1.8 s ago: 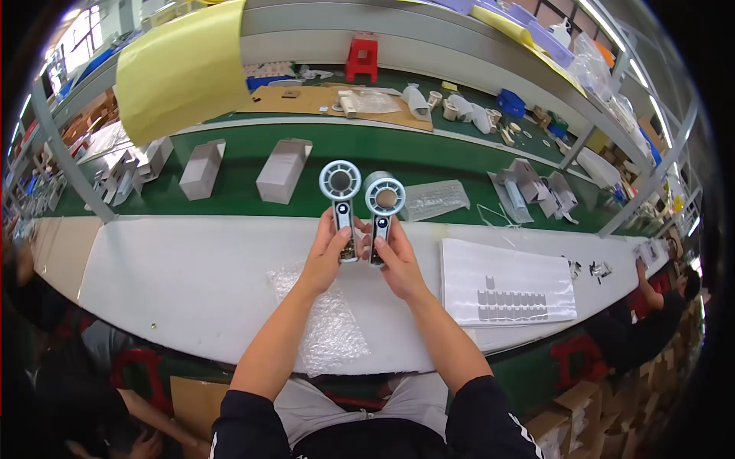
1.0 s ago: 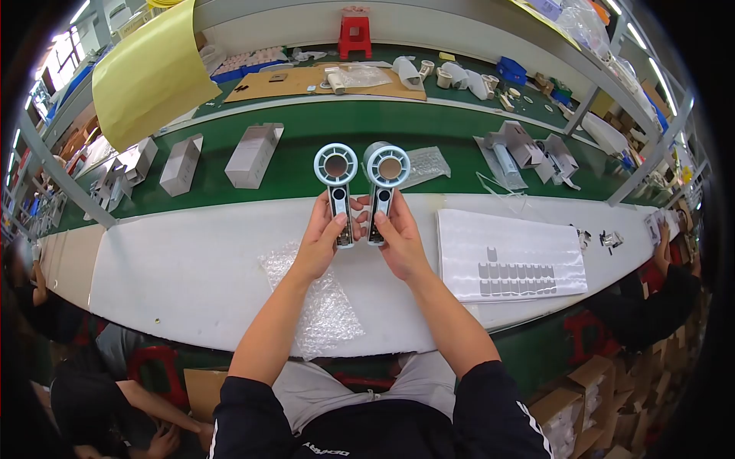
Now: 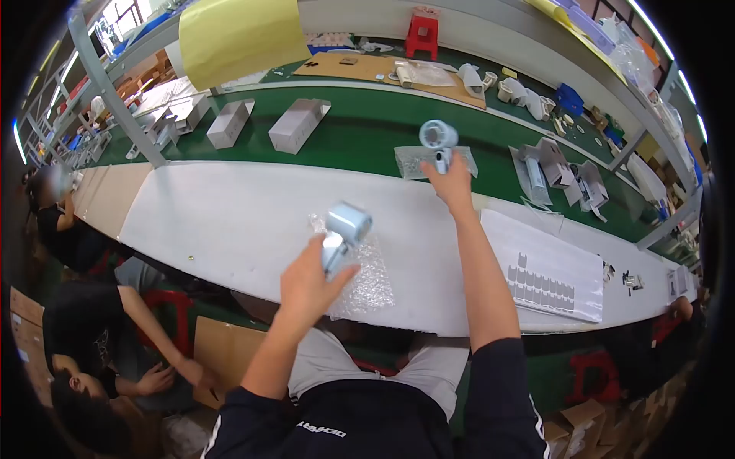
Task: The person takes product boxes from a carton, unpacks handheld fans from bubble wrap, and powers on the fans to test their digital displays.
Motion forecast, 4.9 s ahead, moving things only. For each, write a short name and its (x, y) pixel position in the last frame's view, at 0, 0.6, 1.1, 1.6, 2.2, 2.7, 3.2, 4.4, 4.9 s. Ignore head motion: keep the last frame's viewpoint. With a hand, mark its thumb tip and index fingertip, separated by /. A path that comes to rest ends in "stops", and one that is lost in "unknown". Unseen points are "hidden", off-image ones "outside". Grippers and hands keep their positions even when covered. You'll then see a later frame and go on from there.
light blue handheld fan: (341, 235) (334, 261) (258, 227) (256, 231) (256, 231) (256, 231) (256, 227) (398, 181) (400, 184)
light blue handheld fan: (440, 146) (395, 161) (402, 247) (408, 227) (413, 225) (421, 213) (428, 203) (440, 191) (440, 193)
clear bubble wrap bag: (427, 163) (427, 153) (387, 237) stops
white product box with open flap: (230, 124) (230, 124) (230, 124) (213, 118) (238, 115) (195, 169) (193, 188) stops
white product box with open flap: (297, 125) (297, 125) (297, 125) (297, 125) (261, 120) (224, 170) (225, 188) stops
left hand: (351, 267)/(326, 238) (314, 280)/(309, 257) (266, 245)/(241, 231) (217, 137)/(207, 123) (256, 134)/(240, 124) (219, 194)/(195, 178) (263, 255)/(241, 237) (396, 201)/(406, 191) (400, 204)/(410, 194)
right hand: (426, 165)/(443, 155) (408, 179)/(410, 157) (403, 266)/(409, 239) (406, 245)/(416, 224) (407, 241)/(418, 222) (412, 231)/(427, 214) (424, 221)/(422, 207) (433, 211)/(429, 190) (434, 215)/(429, 192)

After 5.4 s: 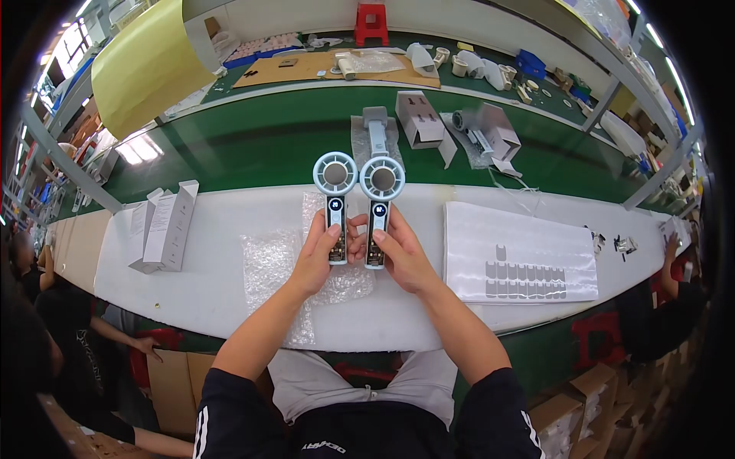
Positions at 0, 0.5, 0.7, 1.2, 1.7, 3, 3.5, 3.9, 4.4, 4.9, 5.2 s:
light blue handheld fan: (335, 197) (338, 199) (338, 200) (338, 203) (340, 203) (342, 204) (345, 202) (348, 203) (343, 200) outside (210, 429)
light blue handheld fan: (380, 203) (380, 203) (380, 204) (380, 206) (380, 207) (383, 207) (387, 205) (390, 206) (393, 205) (602, 446) (609, 458)
left hand: (335, 224)/(346, 208) (336, 226)/(347, 209) (339, 228)/(346, 209) (338, 232)/(345, 215) (340, 233)/(348, 215) (342, 229)/(351, 218) (347, 231)/(355, 219) (350, 233)/(356, 218) (350, 232)/(354, 211) outside unknown
right hand: (375, 229)/(369, 200) (375, 230)/(371, 197) (375, 232)/(371, 197) (374, 236)/(369, 202) (372, 237)/(368, 202) (377, 237)/(372, 205) (380, 238)/(373, 207) (384, 238)/(376, 208) (389, 235)/(383, 199) (616, 455)/(627, 433) unknown

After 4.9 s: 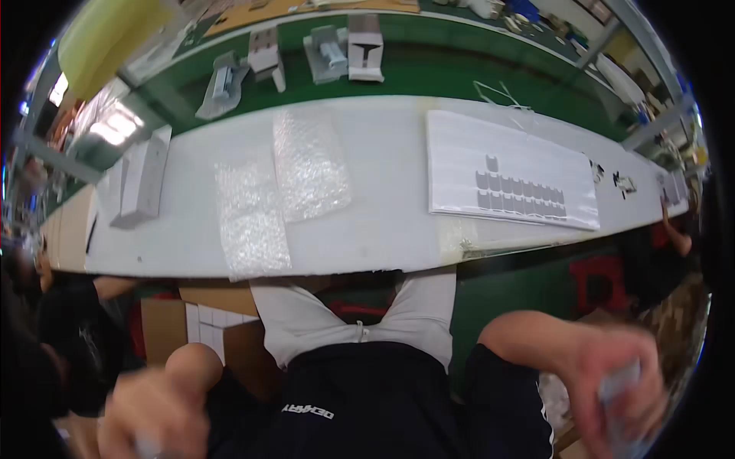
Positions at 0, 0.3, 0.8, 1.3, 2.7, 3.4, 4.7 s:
light blue handheld fan: (149, 448) (143, 384) (159, 269) (194, 180) (205, 181) (174, 232) (240, 188)
light blue handheld fan: (620, 402) (625, 421) (607, 407) (306, 115) (286, 152) (269, 138) (313, 136)
clear bubble wrap bag: (310, 164) (310, 164) (310, 164) (310, 164) (310, 164) (310, 164) (306, 139)
right hand: (637, 417)/(651, 387) outside/(632, 435) outside (313, 149)/(314, 119) (300, 187)/(296, 149) (305, 150)/(295, 121) (332, 173)/(311, 124)

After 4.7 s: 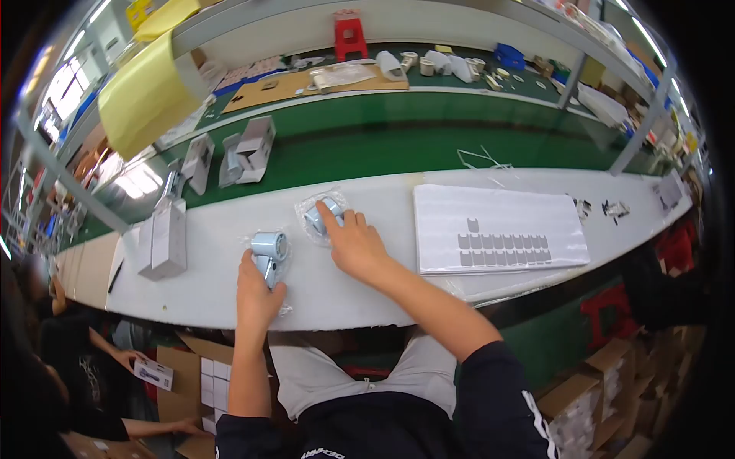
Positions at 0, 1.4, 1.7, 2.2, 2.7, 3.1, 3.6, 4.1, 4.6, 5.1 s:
light blue handheld fan: (268, 255) (238, 151) stops
light blue handheld fan: (326, 215) (288, 152) stops
clear bubble wrap bag: (271, 279) (239, 155) stops
clear bubble wrap bag: (320, 217) (284, 155) stops
white product box with open flap: (147, 246) (147, 246) (152, 249) (226, 175) (328, 144) (319, 149) (271, 145) stops
white product box with open flap: (169, 238) (169, 238) (175, 237) (289, 132) (448, 129) (438, 134) (385, 137) (320, 147) stops
left hand: (276, 284)/(249, 250) (142, 246)/(130, 255) (150, 254)/(143, 264) (214, 185)/(214, 190) (324, 141)/(308, 149) (311, 157)/(298, 158) (153, 377)/(160, 377) (214, 427)/(220, 429) (186, 379)/(186, 382) (186, 366)/(175, 378)
right hand: (342, 244)/(324, 204) (240, 240)/(224, 204) (167, 277)/(162, 240) (299, 169)/(282, 136) (450, 149)/(451, 123) (443, 154)/(446, 124) (205, 292)/(181, 293) (158, 318)/(152, 317) (162, 304)/(156, 299) (168, 306)/(162, 300)

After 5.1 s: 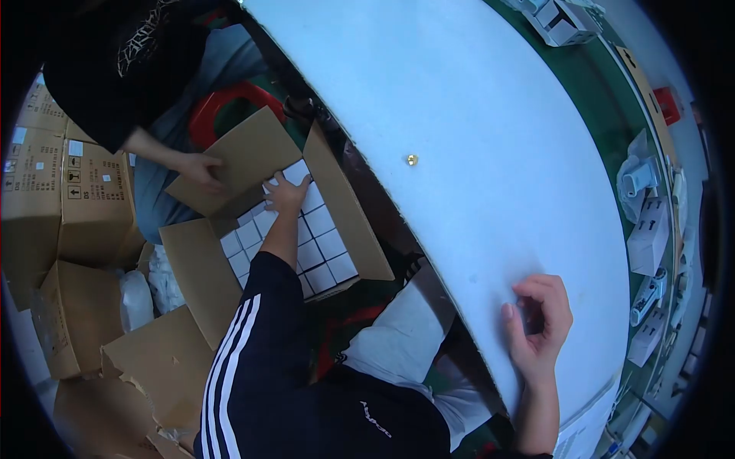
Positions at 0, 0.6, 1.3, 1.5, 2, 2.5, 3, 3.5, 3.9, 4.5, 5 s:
white printed fan box: (276, 186) (272, 189) (272, 187) (251, 201) (182, 285) outside (571, 433) (607, 451) (619, 409) (613, 420) (622, 404)
white printed fan box: (296, 173) (295, 175) (298, 180) (281, 192) (224, 311) outside (615, 429) (613, 423) (595, 426) (599, 427) (594, 400)
left hand: (309, 179)/(276, 171) (311, 177)/(275, 180) (307, 189)/(278, 181) (284, 203)/(251, 193) (155, 341)/(168, 292) outside/(570, 423) (576, 426)/(602, 379) (620, 429)/(650, 414) (604, 405)/(621, 375) (579, 446)/(598, 411) (618, 385)/(622, 371)
right hand: (510, 306)/(519, 291) (505, 322)/(516, 308) (516, 334)/(528, 330) (518, 345)/(529, 343) (498, 399)/(529, 381) outside (593, 450)/(611, 425) (581, 438)/(611, 425) (559, 444)/(599, 421) (606, 441)/(621, 409) (598, 412)/(608, 388)

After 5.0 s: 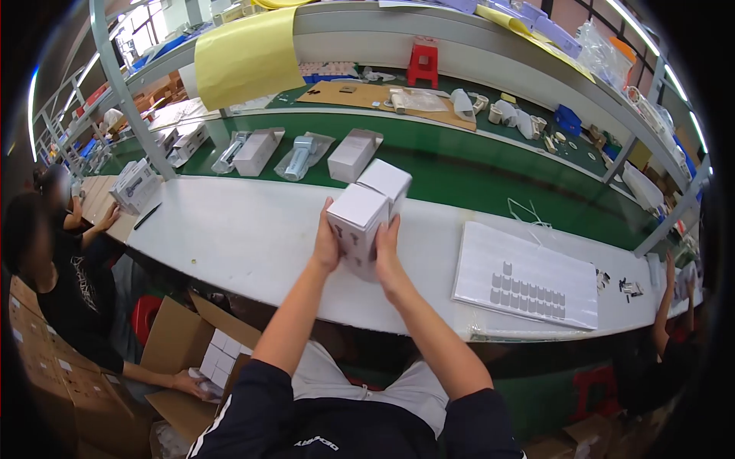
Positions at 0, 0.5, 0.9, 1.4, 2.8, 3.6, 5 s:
white printed fan box: (385, 193) (389, 201) (388, 209) (402, 217) stops
white printed fan box: (357, 228) (361, 234) (353, 224) (361, 226) (331, 275) (305, 289) (354, 273)
left hand: (321, 203)/(345, 196) (317, 226)/(323, 198) (364, 247)/(344, 211) (365, 230)/(355, 185) (281, 263)/(280, 246) (273, 302)/(274, 292) (291, 227)/(283, 221)
right hand: (376, 224)/(393, 212) (400, 233)/(422, 205) (388, 208)/(396, 181) (398, 229)/(416, 198) (355, 303)/(351, 252) (340, 309)/(313, 276) (366, 305)/(379, 259)

